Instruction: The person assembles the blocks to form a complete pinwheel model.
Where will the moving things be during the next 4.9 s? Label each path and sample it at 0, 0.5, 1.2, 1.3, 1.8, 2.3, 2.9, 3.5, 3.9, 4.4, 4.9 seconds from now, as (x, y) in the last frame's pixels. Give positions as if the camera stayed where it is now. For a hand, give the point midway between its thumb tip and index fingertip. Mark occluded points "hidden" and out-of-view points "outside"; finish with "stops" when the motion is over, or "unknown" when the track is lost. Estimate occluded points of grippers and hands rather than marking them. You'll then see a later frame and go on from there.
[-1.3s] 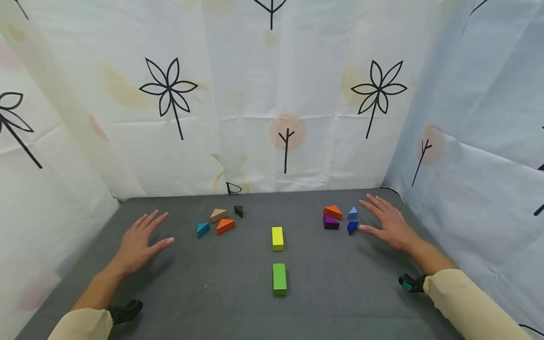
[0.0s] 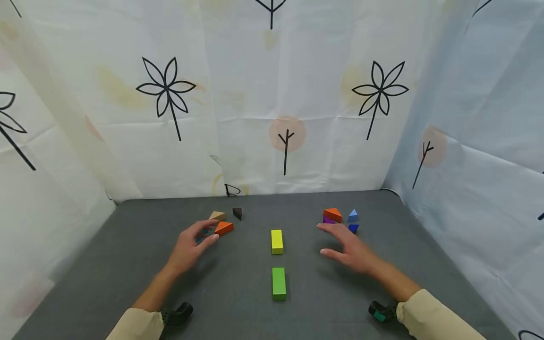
green rectangular block: (279, 283) (279, 283) (279, 283) (279, 283) (279, 283) (279, 283) (278, 284) (285, 269) stops
left hand: (215, 229) (235, 231) (270, 239) (271, 240) (274, 241) (274, 241) (274, 242) (271, 241) (271, 242) stops
right hand: (319, 241) (305, 246) (285, 266) (283, 269) (280, 280) (277, 282) (277, 283) (285, 270) stops

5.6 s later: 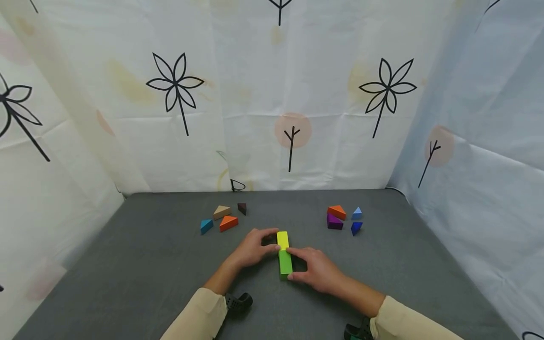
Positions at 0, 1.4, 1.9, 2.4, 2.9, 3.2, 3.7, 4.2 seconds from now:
left hand: (278, 240) (288, 253) stops
right hand: (285, 265) (285, 266) (287, 267) (297, 255) (312, 232) (328, 225) (346, 224) (353, 227)

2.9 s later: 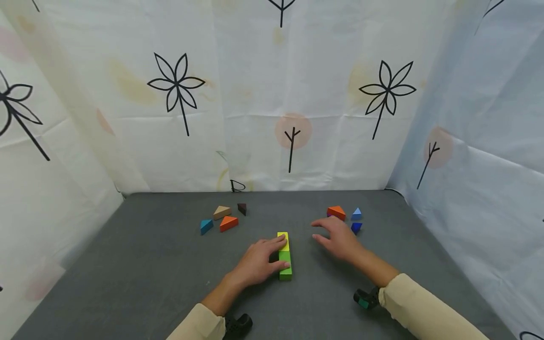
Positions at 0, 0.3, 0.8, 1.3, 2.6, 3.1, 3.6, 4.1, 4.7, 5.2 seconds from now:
dark blue triangular block: (356, 228) (356, 228) (356, 228) (356, 228) (338, 205) (321, 197) (304, 199) (289, 213) (283, 225) (283, 226)
right hand: (312, 233) (327, 225) (345, 225) (352, 227) (335, 209) (319, 201) (302, 202) (286, 216) (279, 226) (283, 221)

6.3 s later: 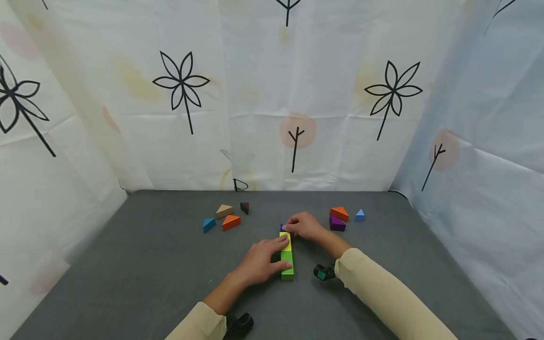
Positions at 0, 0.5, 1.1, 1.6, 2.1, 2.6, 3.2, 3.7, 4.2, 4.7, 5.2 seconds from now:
purple triangular block: (337, 224) (337, 224) (337, 224) (337, 224) (337, 224) (337, 224) (335, 220) (330, 215) (314, 210) (299, 212) (291, 221)
right hand: (283, 230) (282, 231) (284, 231) (297, 218) (325, 214) (336, 221) (334, 223) (330, 218) (314, 213) (299, 214) (292, 222)

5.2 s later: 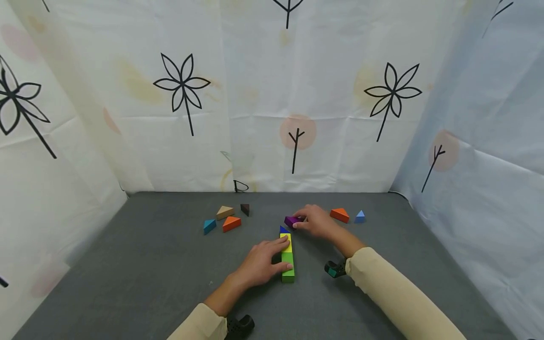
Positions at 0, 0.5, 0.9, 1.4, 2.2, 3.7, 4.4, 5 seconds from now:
right hand: (293, 223) (291, 228) (291, 227) (290, 227) (289, 228) (332, 204) (352, 215) (359, 218)

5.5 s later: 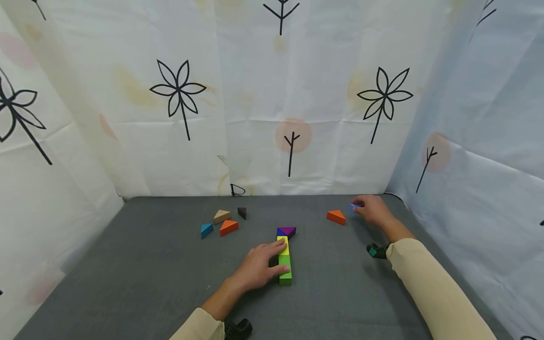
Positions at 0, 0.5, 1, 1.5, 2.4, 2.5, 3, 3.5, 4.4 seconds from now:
light blue triangular block: (354, 207) (344, 198) (329, 194) (313, 197) (291, 209) (288, 213) (281, 218) (278, 224) (278, 225)
right hand: (352, 208) (344, 198) (329, 194) (312, 198) (288, 214) (286, 216) (279, 221) stops

